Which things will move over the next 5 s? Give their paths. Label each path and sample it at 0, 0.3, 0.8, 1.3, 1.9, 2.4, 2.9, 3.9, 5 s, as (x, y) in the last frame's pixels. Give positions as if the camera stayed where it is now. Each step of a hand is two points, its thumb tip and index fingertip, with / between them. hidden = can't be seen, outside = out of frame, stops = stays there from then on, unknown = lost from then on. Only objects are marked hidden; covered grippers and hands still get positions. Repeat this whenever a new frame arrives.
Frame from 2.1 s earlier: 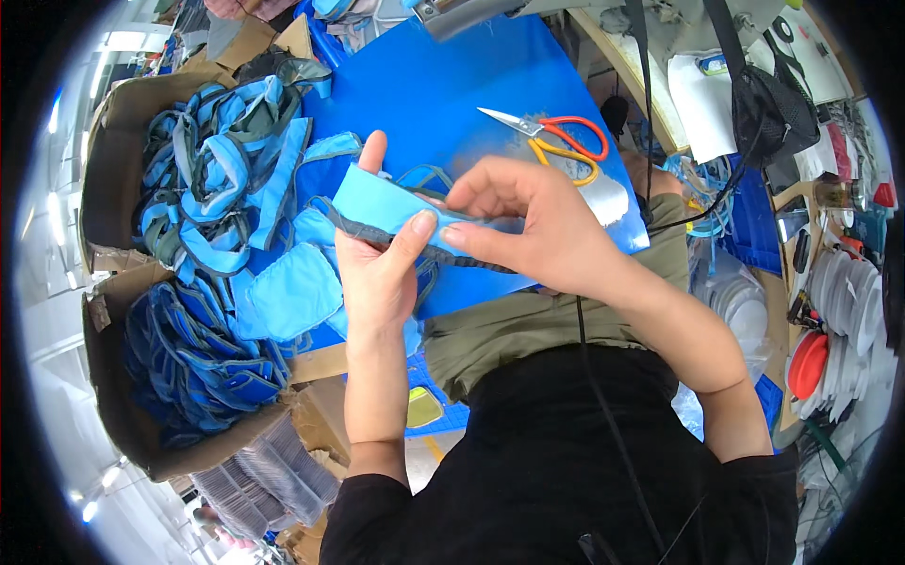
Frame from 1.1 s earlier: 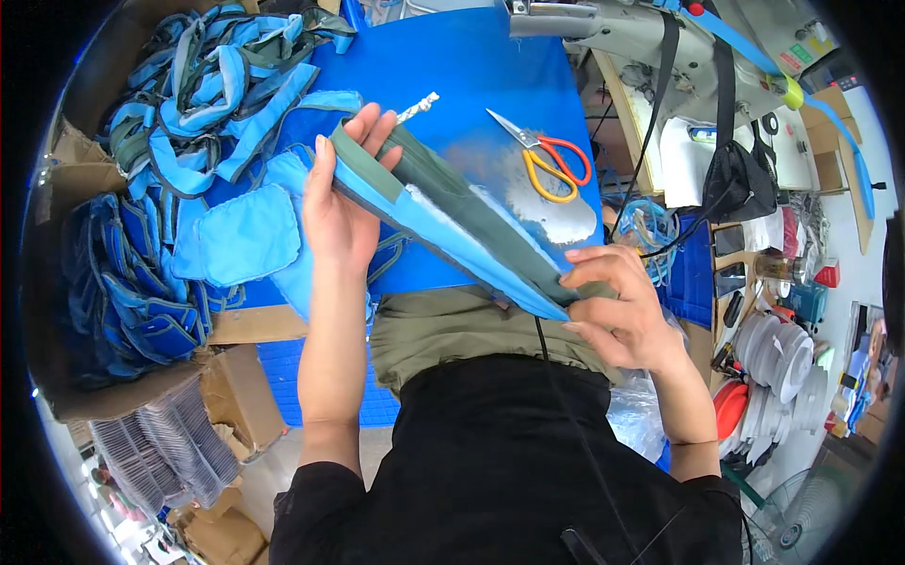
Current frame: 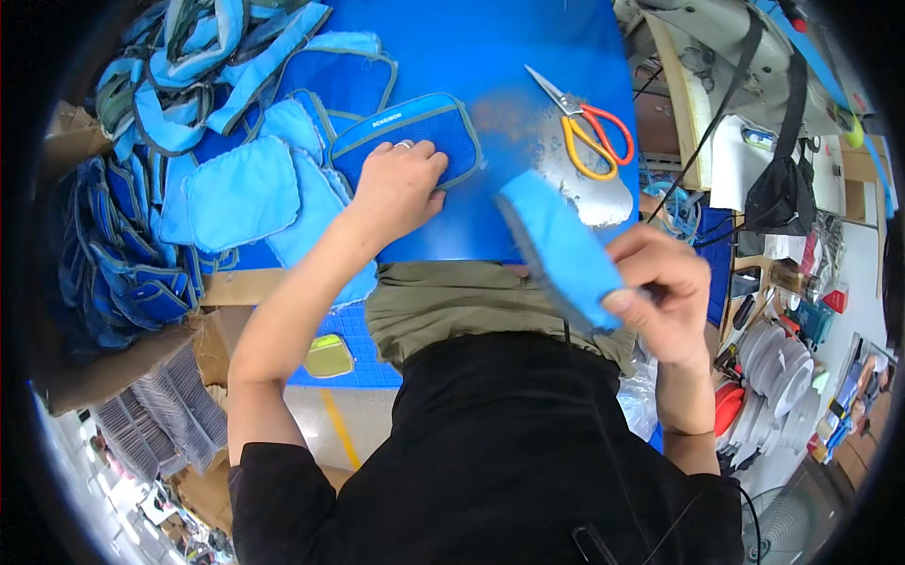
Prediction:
light blue and gray zippered fabric loop: (561, 251) (542, 281) (527, 179) (568, 256) (544, 190) (518, 185) (516, 181) (524, 171) (528, 177)
dark blue mesh panel with gray trim: (410, 138) (420, 80) (441, 68) (485, 118) (496, 76) (527, 90) (537, 127) (553, 127) (553, 136)
left hand: (433, 188)/(429, 177) (433, 133)/(425, 131) (456, 90)/(444, 88) (391, 31)/(402, 25) (499, 122)/(523, 133) (507, 149)/(488, 145) (474, 135)/(461, 113) (468, 128)/(442, 120) (463, 139)/(440, 142)
right hand: (600, 305)/(605, 289) (564, 345)/(568, 329) (554, 159)/(569, 150) (600, 168)/(613, 155) (573, 186)/(591, 176) (574, 206)/(591, 192) (575, 214)/(591, 200) (594, 188)/(628, 184) (591, 186)/(634, 199)

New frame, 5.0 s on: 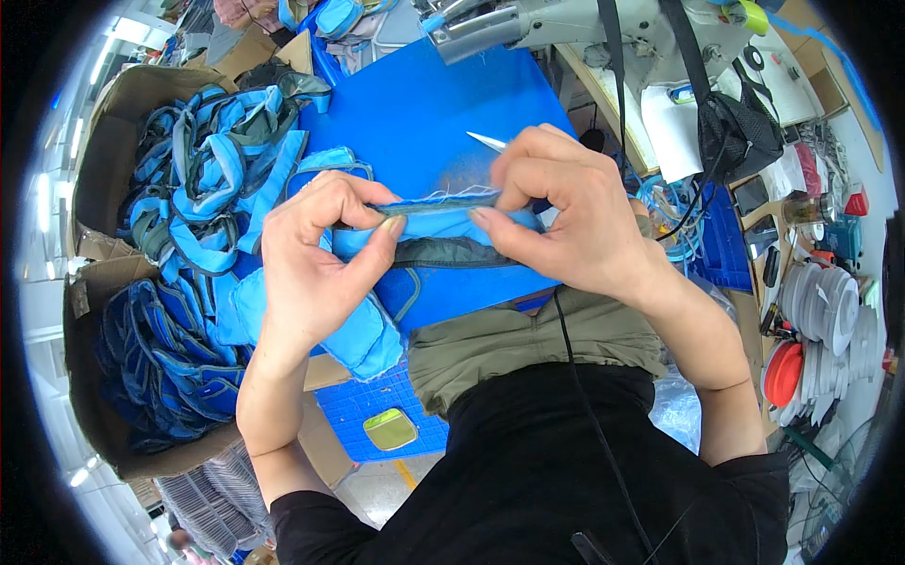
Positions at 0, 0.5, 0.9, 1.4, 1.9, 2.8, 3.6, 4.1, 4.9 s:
light blue and gray zippered fabric loop: (436, 234) (437, 238) (448, 247) (455, 249) (408, 178) (409, 112) (407, 99) (424, 74) (418, 86)
dark blue mesh panel with gray trim: (436, 202) (437, 206) (448, 207) (489, 208) (528, 210) (507, 142) (470, 131) (475, 111) (452, 76)
left hand: (390, 225)/(371, 234) (390, 234)/(367, 242) (396, 232)/(369, 242) (402, 183)/(368, 180) (392, 118)/(371, 86) (402, 41)/(410, 12) outside (429, 60)/(439, 62) (401, 99)/(429, 97)
right hand: (487, 222)/(526, 216) (490, 224)/(529, 220) (500, 227)/(552, 224) (499, 215)/(492, 212) (452, 149)/(443, 154) (448, 67)/(434, 73) (443, 42)/(436, 47) (458, 60)/(447, 64) (471, 102)/(468, 122)

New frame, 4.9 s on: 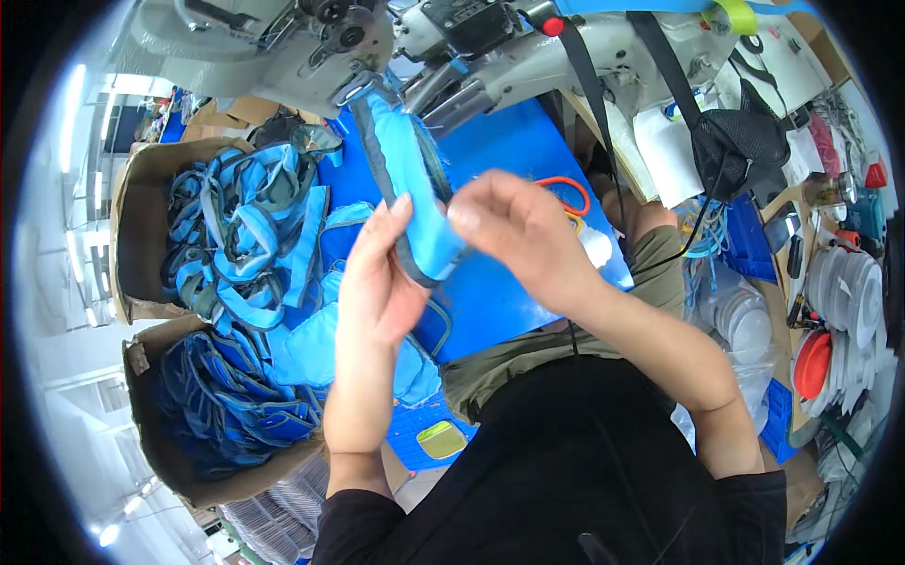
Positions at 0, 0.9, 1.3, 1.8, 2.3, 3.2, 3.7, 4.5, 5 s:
light blue and gray zippered fabric loop: (407, 184) (362, 218) (410, 198) (420, 171) (393, 180) (389, 180) (424, 180) (408, 194) (419, 197)
dark blue mesh panel with gray trim: (436, 167) (435, 165) (430, 149) (424, 143) (417, 138) (412, 131) (420, 142) (432, 159) (443, 170)
left hand: (394, 203)/(419, 189) (380, 149)/(368, 134) (404, 174)/(395, 153) (429, 188)/(432, 150) (409, 166)/(391, 138) (399, 156)/(382, 135) (427, 173)/(429, 148) (411, 177)/(405, 146) (427, 195)/(419, 172)
right hand: (449, 213)/(454, 218) (384, 268)/(414, 277) (430, 178)/(439, 161) (438, 178)/(442, 159) (412, 165)/(430, 141) (411, 158)/(430, 137) (423, 161)/(432, 139) (440, 186)/(431, 157) (443, 192)/(431, 163)

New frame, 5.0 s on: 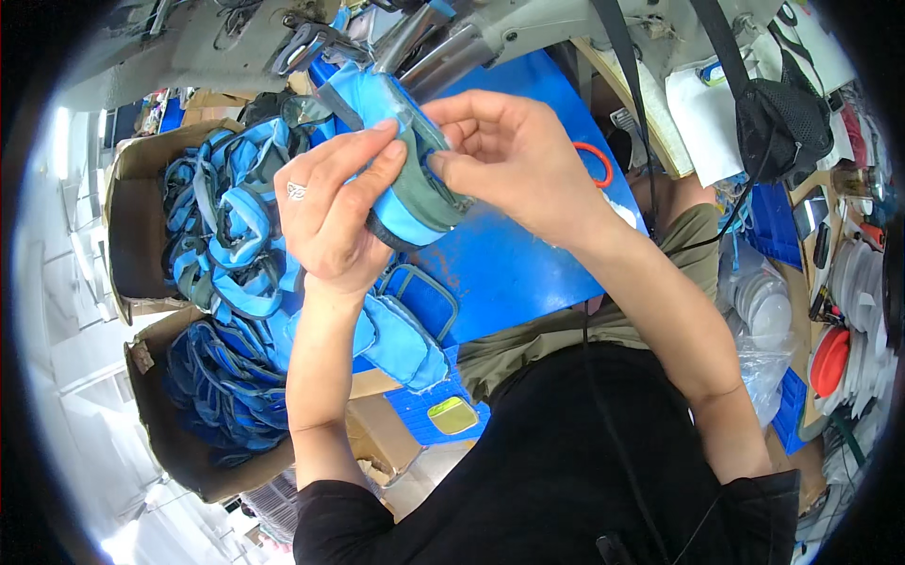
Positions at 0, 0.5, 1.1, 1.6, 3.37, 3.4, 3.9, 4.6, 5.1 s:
light blue and gray zippered fabric loop: (403, 177) (414, 170) (400, 128) (438, 132) (407, 164) (409, 164) (353, 163) (370, 172) (401, 155)
dark blue mesh panel with gray trim: (431, 141) (408, 130) (383, 118) (429, 125) hidden hidden (414, 129) (421, 137) hidden
left hand: (414, 173)/(398, 147) (423, 180)/(420, 153) (471, 189)/(418, 144) (512, 215)/(471, 159) (414, 159)/(393, 133) (411, 156)/(391, 130) (347, 113)/(349, 113) (391, 165)/(372, 124) (390, 137)/(377, 115)
right hand: (433, 169)/(417, 133) (444, 146)/(428, 129) (443, 96)/(439, 117) (533, 87)/(507, 98) (412, 130)/(406, 107) (411, 128)/(406, 105) (406, 136)/(402, 113) (414, 132)/(406, 108) (411, 104)/(403, 85)

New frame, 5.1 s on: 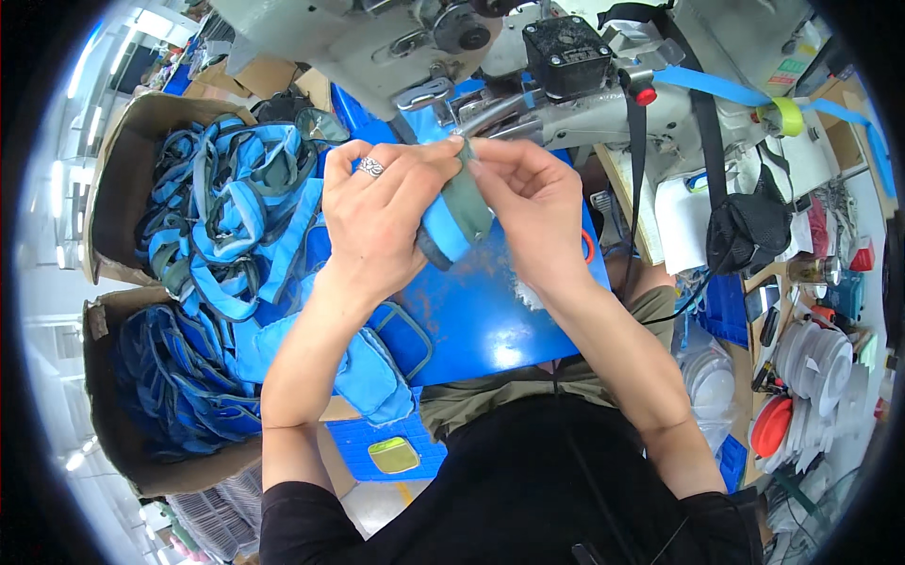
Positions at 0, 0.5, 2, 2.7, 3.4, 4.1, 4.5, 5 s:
light blue and gray zippered fabric loop: (452, 209) (451, 194) (442, 192) (450, 209) (454, 217) (460, 237) (472, 248) (455, 227)
dark blue mesh panel with gray trim: hidden hidden hidden hidden (513, 262) (504, 241) (510, 238) (500, 223)
left hand: (449, 191)/(448, 170) (431, 212)/(429, 173) (432, 158)/(435, 152) (454, 160)/(448, 152) (466, 155)/(448, 141) (462, 241)/(475, 220) (474, 232)/(482, 204) (456, 193)/(462, 190)
right hand: (471, 168)/(466, 147) (496, 209)/(481, 199) (455, 178)/(476, 160) (460, 186)/(470, 162) (474, 192)/(467, 170) (511, 239)/(495, 218) (526, 228)/(503, 216) (496, 250)/(494, 224)

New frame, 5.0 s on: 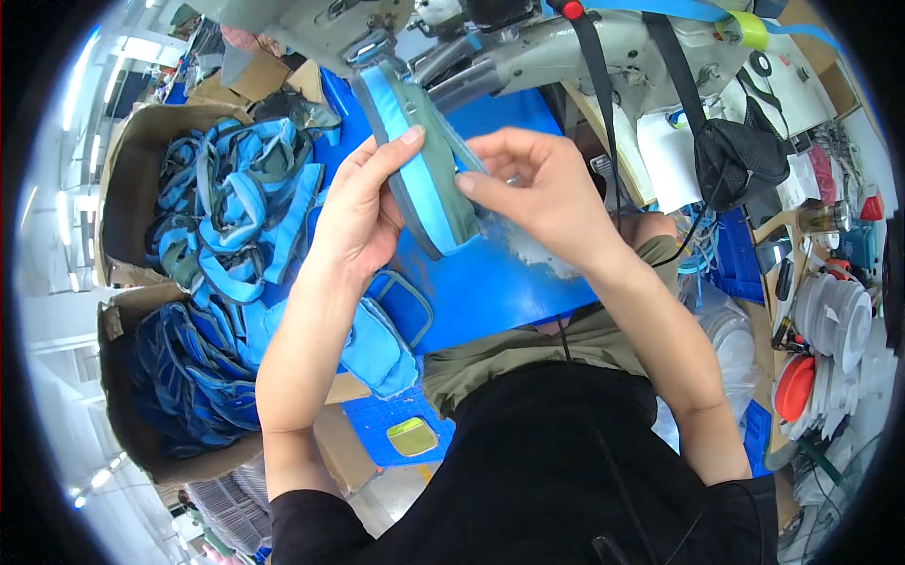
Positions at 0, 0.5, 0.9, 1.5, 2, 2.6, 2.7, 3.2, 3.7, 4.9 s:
light blue and gray zippered fabric loop: (421, 167) (421, 149) (414, 145) (402, 141) (411, 138) (394, 118) (390, 119) (398, 121) (398, 125) (407, 133)
dark blue mesh panel with gray trim: (464, 158) (469, 172) (461, 162) (440, 144) (449, 138) (429, 117) (425, 114) (433, 113) hidden hidden
left hand: (416, 133)/(427, 135) (423, 121)/(429, 127) (414, 108)/(419, 110) (396, 124)/(412, 119) (420, 117)/(426, 120) (408, 110)/(416, 106) (403, 120)/(413, 114) (416, 121)/(418, 112) (404, 108)/(402, 95) (397, 93)/(400, 88)
right hand: (461, 183)/(460, 162) (463, 191)/(465, 173) (455, 175)/(452, 153) (447, 164)/(448, 140) (445, 161)/(448, 145) (433, 136)/(439, 112) (433, 142)/(440, 112) (438, 143)/(440, 119) (432, 131)/(436, 106) (437, 138)/(433, 120)

